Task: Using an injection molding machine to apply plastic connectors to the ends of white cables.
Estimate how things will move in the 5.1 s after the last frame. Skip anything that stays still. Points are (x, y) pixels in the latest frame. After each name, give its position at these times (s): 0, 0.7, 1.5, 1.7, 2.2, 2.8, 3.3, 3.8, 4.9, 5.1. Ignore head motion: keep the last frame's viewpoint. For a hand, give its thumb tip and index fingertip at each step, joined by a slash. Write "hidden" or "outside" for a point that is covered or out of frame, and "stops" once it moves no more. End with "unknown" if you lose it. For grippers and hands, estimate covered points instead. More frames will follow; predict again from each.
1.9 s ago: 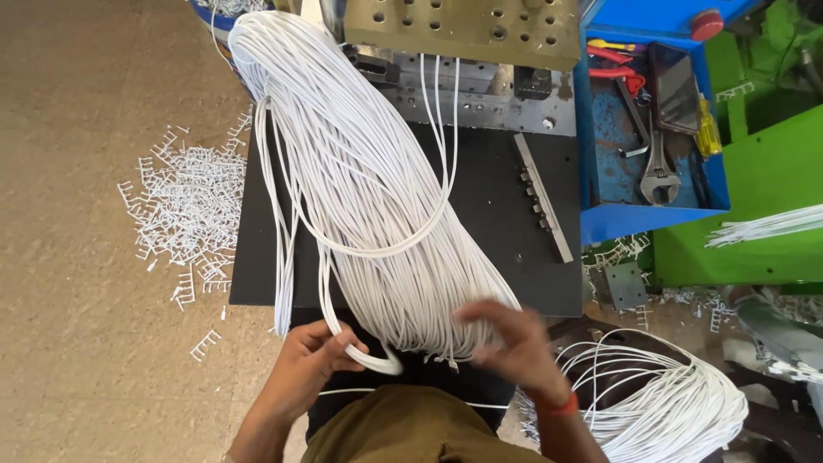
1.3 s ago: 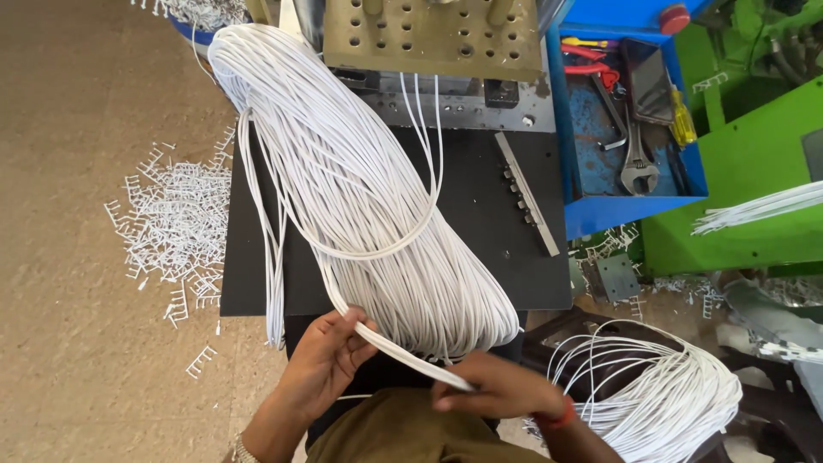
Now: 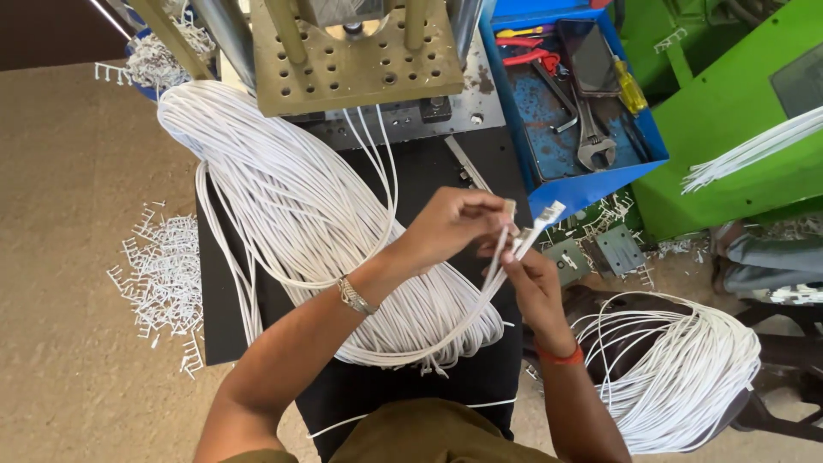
slotted metal jig bar: (473, 174) (489, 181) (476, 189) (465, 176) (477, 191) (480, 196) (476, 193) (468, 204) stops
bunch of three white cables: (473, 315) (484, 302) (474, 303) (474, 300) (472, 305) (445, 304) (439, 303) (425, 284) (427, 277) (427, 277)
left hand: (500, 214)/(509, 205) (445, 166)/(450, 160) (456, 158)/(455, 159) (515, 206)/(504, 198) (461, 165)/(459, 167) (498, 162)/(503, 158) (470, 180)/(467, 184) (459, 173)/(451, 163) (389, 145)/(391, 133) (388, 144)/(393, 131)
right hand: (507, 254)/(487, 253) (529, 232)/(519, 224) (519, 225)/(499, 225) (515, 229)/(500, 221) (525, 225)/(499, 227) (521, 226)/(499, 221) (519, 226)/(494, 228) (560, 284)/(534, 302) (444, 142)/(432, 136) (433, 140)/(422, 134)

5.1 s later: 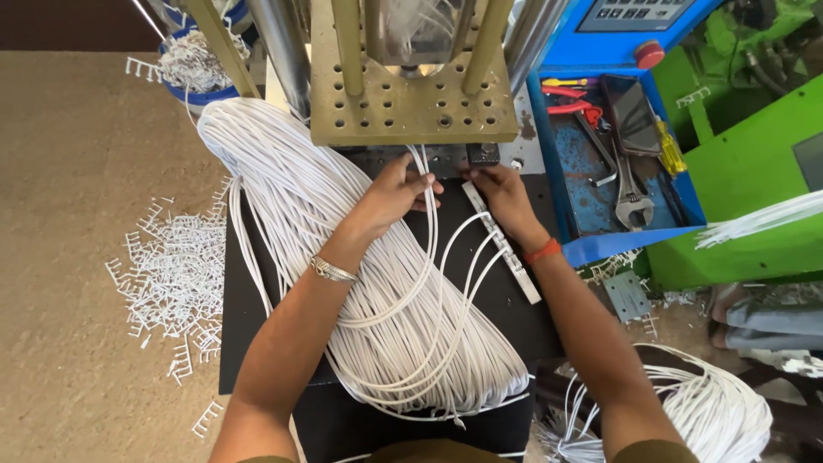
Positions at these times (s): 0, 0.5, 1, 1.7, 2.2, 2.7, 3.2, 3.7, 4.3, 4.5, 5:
bunch of three white cables: (427, 268) (431, 266) (430, 268) (427, 268) (424, 269) (416, 270) (415, 274) (419, 269) (422, 265) (430, 267) (459, 280)
left hand: (431, 176)/(434, 162) (433, 177)/(436, 165) (434, 178)/(437, 168) (432, 175)/(435, 164) (426, 171)/(432, 167) (419, 158)/(434, 163) (414, 155)/(424, 158) (421, 162)/(432, 160) (425, 162)/(435, 159) (427, 166)/(436, 164) (397, 184)/(396, 191)
right hand: (473, 175)/(462, 168) (470, 174)/(462, 177) (470, 177)/(463, 179) (470, 175)/(462, 180) (472, 174)/(464, 180) (474, 172)/(466, 178) (471, 174)/(463, 179) (482, 130)/(479, 102) (437, 68)/(437, 41) (442, 71)/(442, 49) (472, 139)/(488, 168)

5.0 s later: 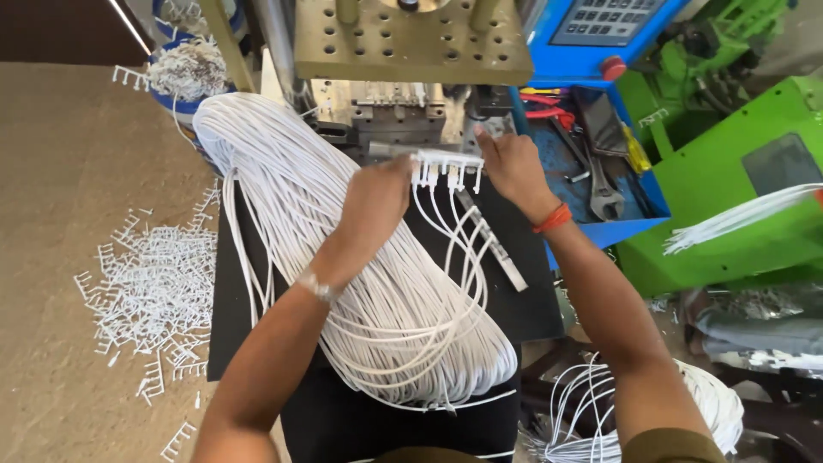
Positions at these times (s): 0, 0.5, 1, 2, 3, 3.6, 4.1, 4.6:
slotted metal jig bar: (491, 240) (491, 240) (491, 240) (487, 145) hidden hidden hidden hidden
slotted metal jig bar: (431, 154) (431, 156) (530, 192) (510, 228) stops
bunch of three white cables: (460, 302) (460, 302) (460, 302) (451, 274) (437, 258) (435, 251) (427, 246) (427, 246)
bunch of three white cables: (463, 264) (450, 276) outside (260, 214) stops
white plastic runner scrap: (445, 165) (124, 237) hidden hidden hidden hidden hidden hidden
left hand: (411, 165)/(409, 174) (311, 234)/(319, 223) (109, 377)/(144, 375) (448, 294)/(461, 319) (404, 110)/(398, 95) (410, 116)/(404, 95) (400, 71)/(403, 58) (395, 62)/(390, 58)
right hand: (477, 132)/(490, 161) (465, 181)/(499, 208) (544, 213)/(568, 239) (526, 164)/(524, 152) (454, 90)/(450, 70) (420, 73)/(422, 48) (480, 277)/(474, 262) (494, 269)/(493, 260)

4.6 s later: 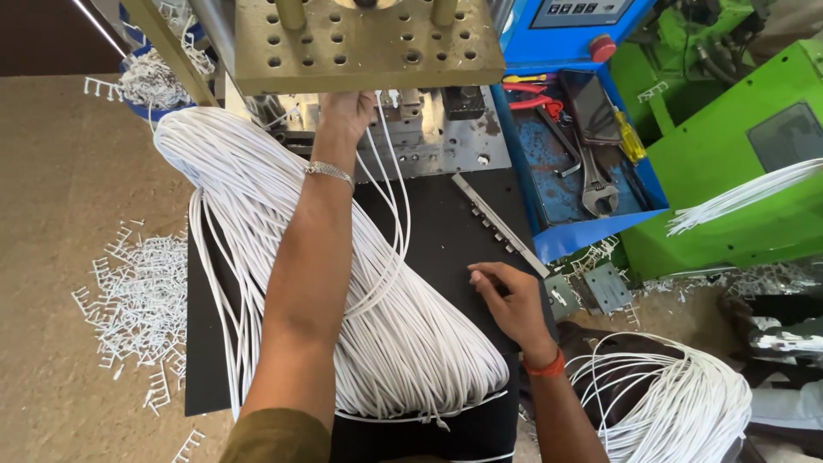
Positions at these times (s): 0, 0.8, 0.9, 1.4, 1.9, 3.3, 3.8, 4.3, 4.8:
slotted metal jig bar: (500, 225) (500, 225) (500, 225) (500, 225) (500, 225) (483, 233) (484, 232) (496, 237) (490, 231)
bunch of three white cables: hidden (330, 382) (330, 381) (341, 409) (389, 344) (470, 356) (473, 350) (481, 340) (468, 354)
left hand: (357, 63)/(351, 59) (343, 422)/(327, 428) (337, 393)/(331, 403) (327, 394)/(339, 394) (502, 356)/(486, 331) (466, 207)/(463, 209) (464, 204)/(460, 206) (534, 230)/(535, 233) (483, 218)/(478, 219)
right hand: (474, 278)/(472, 267) (500, 258)/(500, 249) (504, 260)/(505, 249) (440, 382)/(427, 362) (499, 355)/(497, 333) (528, 282)/(510, 291) (525, 281)/(508, 287) (525, 284)/(509, 267) (528, 277)/(507, 270)

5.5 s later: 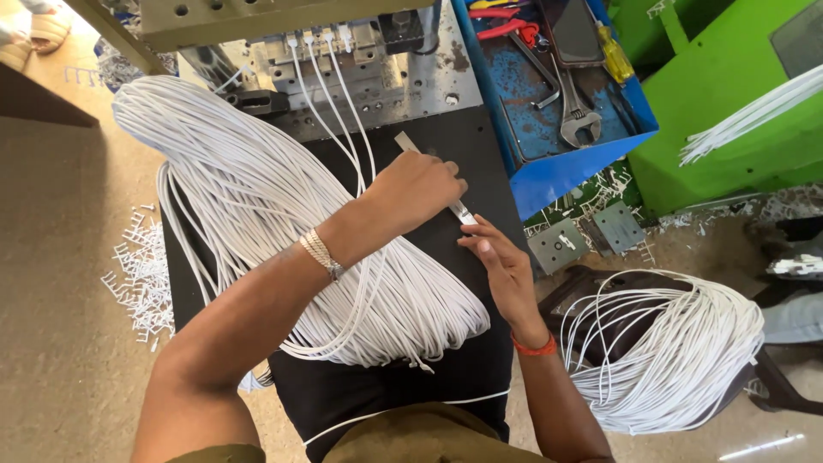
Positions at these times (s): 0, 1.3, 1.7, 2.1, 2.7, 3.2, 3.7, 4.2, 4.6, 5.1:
bunch of three white cables: (366, 302) (404, 284) stops
left hand: (440, 192)/(441, 191) (314, 15)/(315, 13) (320, 20)/(317, 15) (327, 23)/(319, 14) (323, 29)/(317, 28) (321, 32)/(315, 29) (321, 29)/(316, 23) (323, 29)/(317, 23) (325, 30)/(323, 26) (314, 28)/(310, 23)
right hand: (483, 243)/(463, 246) (419, 108)/(422, 113) (423, 112)/(426, 115) (423, 117)/(427, 119) stops

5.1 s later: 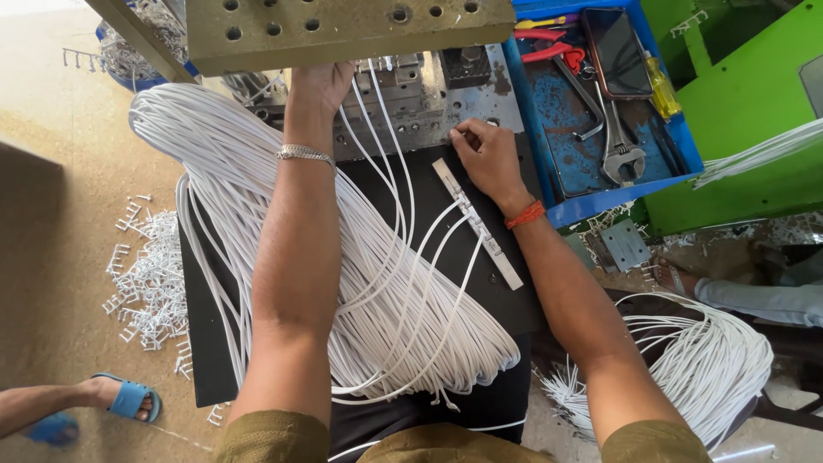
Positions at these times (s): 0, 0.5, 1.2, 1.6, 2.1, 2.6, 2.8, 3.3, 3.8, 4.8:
left hand: (332, 26)/(328, 20) (331, 33)/(328, 25) (339, 30)/(337, 30) (334, 34)/(329, 29) (340, 32)/(337, 34) (342, 24)/(343, 25) (346, 23)/(344, 22) (349, 27)/(351, 24) (200, 206)/(135, 160) (313, 355)/(316, 344)
right hand: (452, 133)/(454, 133) (453, 132)/(455, 133) (451, 135)/(454, 134) (450, 134)/(455, 132) (450, 135)/(455, 133) (450, 135)/(453, 132) (451, 134)/(454, 131) (452, 133)/(455, 131) (453, 133)/(457, 133) (523, 308)/(510, 250)

